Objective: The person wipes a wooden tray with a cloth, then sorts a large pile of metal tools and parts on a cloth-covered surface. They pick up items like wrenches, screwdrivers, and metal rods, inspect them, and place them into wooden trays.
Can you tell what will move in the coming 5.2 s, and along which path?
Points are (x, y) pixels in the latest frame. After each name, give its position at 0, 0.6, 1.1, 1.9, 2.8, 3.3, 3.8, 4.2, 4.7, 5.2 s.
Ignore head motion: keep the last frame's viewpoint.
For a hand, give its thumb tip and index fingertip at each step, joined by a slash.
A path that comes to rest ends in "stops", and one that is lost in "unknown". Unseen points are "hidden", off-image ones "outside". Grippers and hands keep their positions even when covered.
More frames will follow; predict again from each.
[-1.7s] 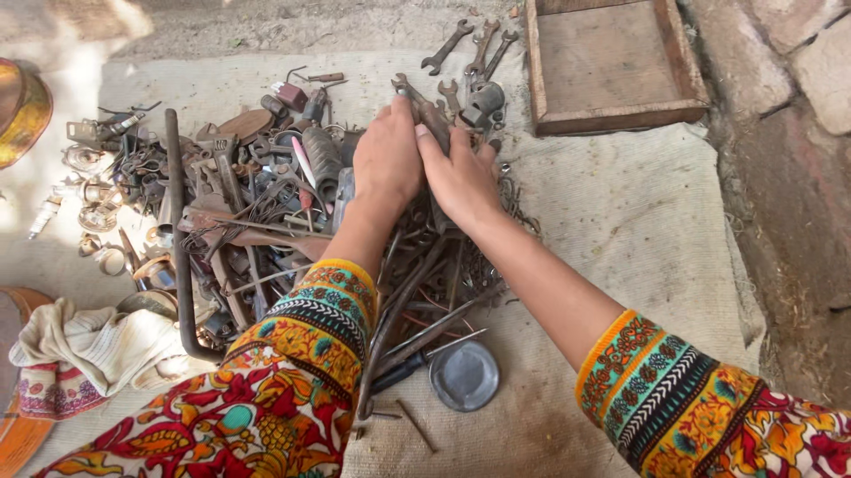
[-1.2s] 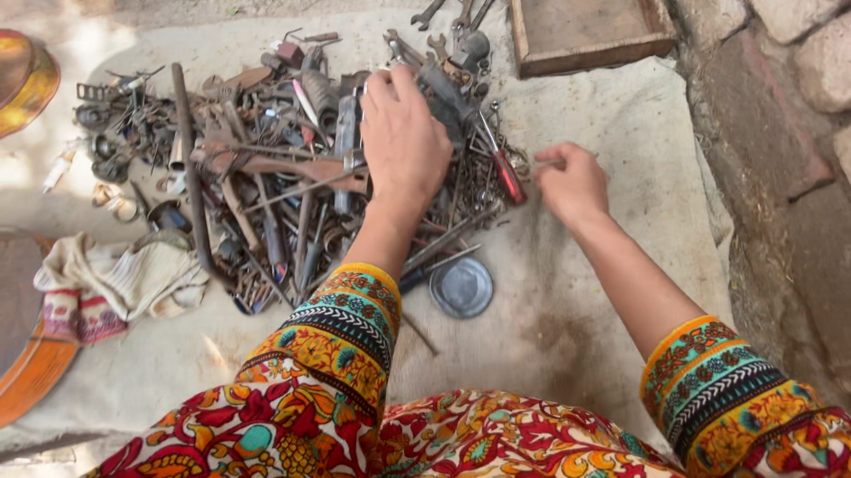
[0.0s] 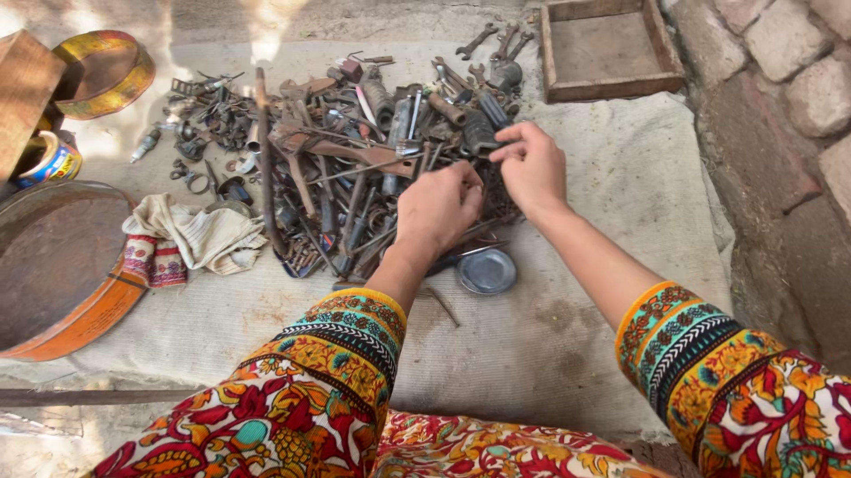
long narrow wooden tray: (19, 96) (19, 96) (86, 135) (114, 84) (466, 117) (644, 185) (681, 211) (717, 239) stops
long rusty nail: hidden hidden hidden hidden hidden hidden hidden hidden (401, 225) (486, 158)
left hand: (476, 191)/(474, 188) (194, 203)/(188, 214) outside/(43, 246) (51, 174)/(73, 181) (414, 166)/(402, 157) (601, 252)/(579, 223) (623, 259)/(617, 258) (443, 196)/(447, 199) (388, 234)/(388, 235) (398, 243)/(398, 224)
right hand: (518, 158)/(502, 138) (274, 201)/(259, 190) (190, 230)/(186, 224) (119, 152)/(196, 150) (482, 186)/(486, 179) (679, 248)/(670, 245) (645, 221)/(684, 181) (481, 185)/(476, 182) (399, 186)/(420, 203) (530, 124)/(523, 137)

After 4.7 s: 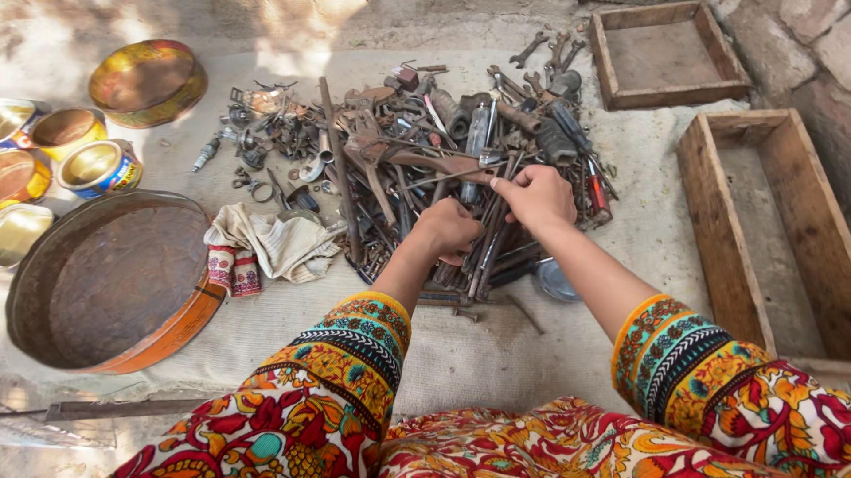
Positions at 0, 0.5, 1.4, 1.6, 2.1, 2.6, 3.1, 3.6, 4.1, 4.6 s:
long rusty nail: (495, 219) (565, 159) (762, 200) (807, 189) (715, 247) hidden hidden hidden hidden hidden
long rusty nail: hidden (531, 201) (649, 175) (665, 171) (700, 203) hidden hidden hidden hidden hidden
dark ribbed block: (553, 139) (553, 139) (553, 139) (553, 139) (553, 139) (553, 139) (609, 150) (616, 136) (433, 190) (230, 270)
left hand: (477, 228)/(472, 231) (490, 236)/(483, 219) (634, 144)/(646, 160) (680, 137)/(680, 144) (716, 151)/(699, 169) (648, 156)/(641, 161) (521, 155)/(517, 153) (507, 159)/(502, 167) (366, 175)/(373, 185) (267, 258)/(239, 257)
right hand: (495, 182)/(513, 198) (611, 128)/(603, 139) (798, 162)/(787, 170) (841, 144)/(817, 155) (697, 187)/(682, 187) (711, 153)/(698, 145) (591, 160)/(616, 162) (616, 143)/(573, 160) (430, 193)/(431, 207) (303, 242)/(320, 203)

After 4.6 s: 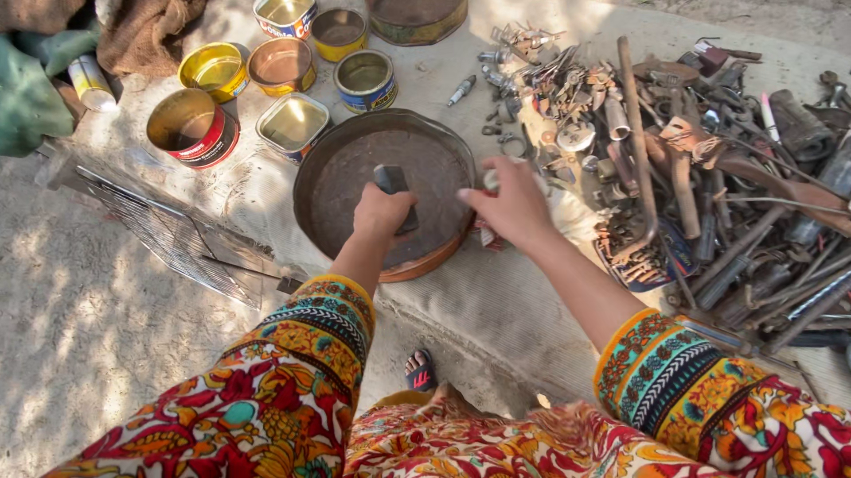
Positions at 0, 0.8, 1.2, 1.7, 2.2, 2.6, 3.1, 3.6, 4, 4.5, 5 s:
dark ribbed block: (395, 197) (349, 205) stops
thick L-shaped metal bar: (640, 146) (632, 123) (638, 122) outside outside outside outside outside stops
flat rusty blade: (785, 189) (785, 189) (785, 189) (785, 189) (785, 189) (785, 189) (785, 189) (785, 189) (785, 189) (615, 143) (617, 132)
long thin wire spoke: (785, 202) (785, 202) (785, 202) (785, 202) (785, 202) (785, 202) (785, 202) (785, 202) (785, 202) (700, 181) (632, 165)
left hand: (416, 197)/(391, 189) (496, 177)/(476, 160) (559, 165)/(546, 166) outside outside outside outside (730, 206)/(696, 182) (620, 189)/(605, 169) (574, 158)/(558, 140) (585, 99)/(549, 108)
right hand: (457, 191)/(483, 160) (611, 215)/(655, 200) (663, 161)/(644, 167) outside outside outside outside (774, 238)/(774, 235) (685, 161)/(698, 144) (622, 173)/(629, 160) (631, 181)/(638, 172)

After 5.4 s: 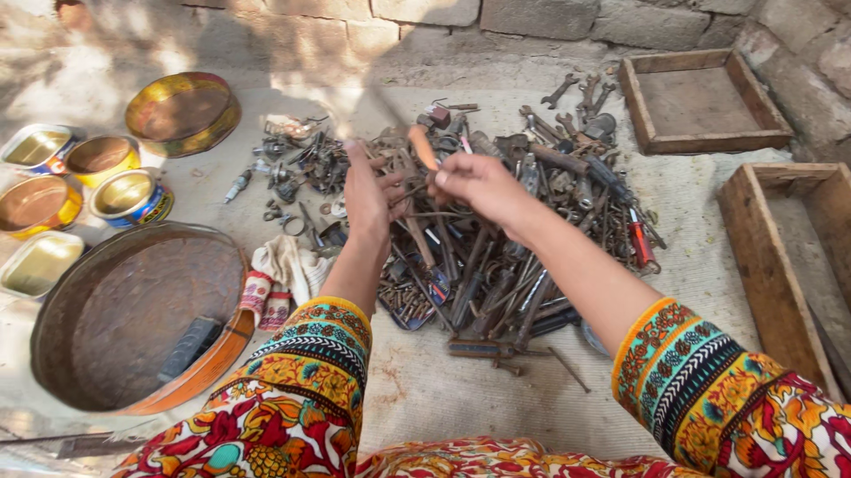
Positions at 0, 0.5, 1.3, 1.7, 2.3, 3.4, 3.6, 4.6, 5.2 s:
flat rusty blade: (419, 143) (531, 153) (810, 204) (795, 222) (787, 239) (798, 250) stops
long thin wire spoke: (432, 214) (432, 290) (413, 305) stops
left hand: (348, 145)/(383, 160) (434, 193)/(410, 177) (756, 193)/(725, 202) (767, 249)/(754, 225) (740, 236)/(737, 219) (790, 291)/(746, 282) (782, 294)/(733, 292) (776, 275)/(750, 245) (524, 244)/(519, 230)
right hand: (437, 177)/(432, 184) (531, 159)/(516, 156) (812, 235)/(788, 239) (797, 272)/(801, 254) (796, 288)/(784, 281) (818, 310)/(804, 289) (803, 304)/(782, 292) (800, 302)/(765, 275) (585, 252)/(574, 253)

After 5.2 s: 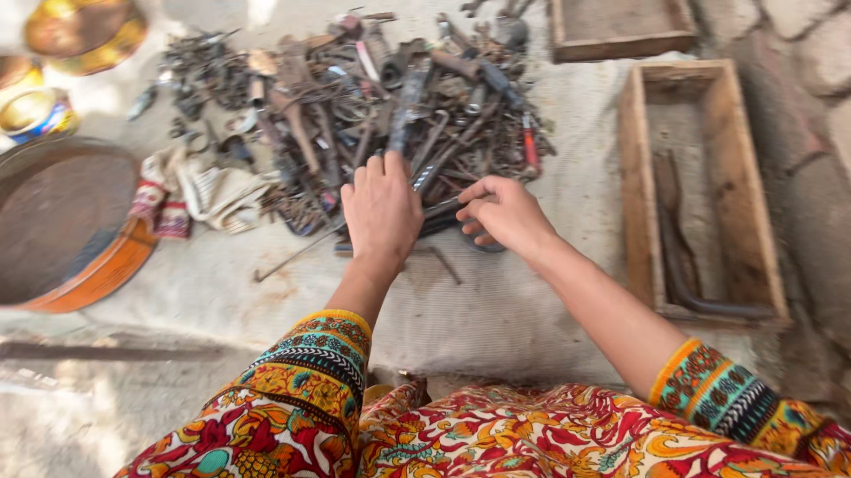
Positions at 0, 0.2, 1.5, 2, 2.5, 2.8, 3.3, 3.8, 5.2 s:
long curved metal rod: (445, 153) (427, 173) (694, 193) (654, 165) (698, 167) (698, 167) hidden hidden hidden
straight metal rod: (440, 202) (440, 202) (440, 202) (440, 202) (440, 202) (440, 208) (439, 219) (503, 184) hidden
left hand: (409, 192)/(403, 177) (369, 208)/(359, 192) (639, 214)/(643, 190) (641, 220)/(639, 187) (578, 192)/(574, 177) (468, 192)/(465, 179) (401, 202)/(397, 190) (464, 211)/(461, 181) (445, 173)/(420, 165)
right hand: (468, 202)/(461, 203) (407, 202)/(414, 216) (690, 213)/(691, 223) (660, 230)/(665, 212) (642, 190)/(643, 182) (530, 209)/(518, 181) (466, 214)/(460, 185) (538, 190)/(538, 175) (574, 197)/(574, 189)

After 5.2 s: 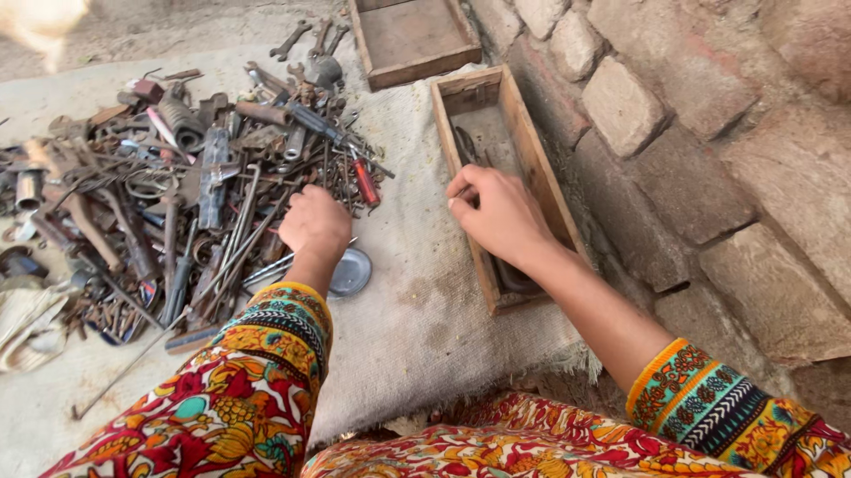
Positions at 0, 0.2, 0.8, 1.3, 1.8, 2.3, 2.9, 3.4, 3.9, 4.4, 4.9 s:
thin hooked metal rod: hidden (336, 175) (486, 110) (531, 171) (530, 213) stops
steel rod with bent tip: (245, 212) (245, 212) (245, 212) (245, 212) (245, 212) (288, 182) (347, 120) (541, 176) (551, 204) stops
slender pointed metal rod: hidden hidden (317, 242) (317, 242) (317, 242) (317, 242) (317, 242) (317, 242) (317, 242) (230, 238) (293, 177)
left hand: (343, 204)/(317, 202) (340, 203)/(328, 209) (513, 199)/(485, 166) (455, 212)/(447, 208) (294, 213)/(274, 213) (281, 210)/(267, 213) (341, 109)/(336, 111) (470, 192)/(462, 179) (372, 215)/(361, 205) (285, 260)/(264, 239) (357, 203)/(364, 210)
right hand: (456, 204)/(456, 196) (446, 203)/(447, 192) (481, 143)/(469, 158) (551, 216)/(555, 180) (466, 200)/(461, 194) (355, 228)/(352, 223) (377, 194)/(384, 193) (557, 224)/(567, 201) (493, 222)/(489, 202) (361, 258)/(358, 250) (350, 235)/(343, 244)

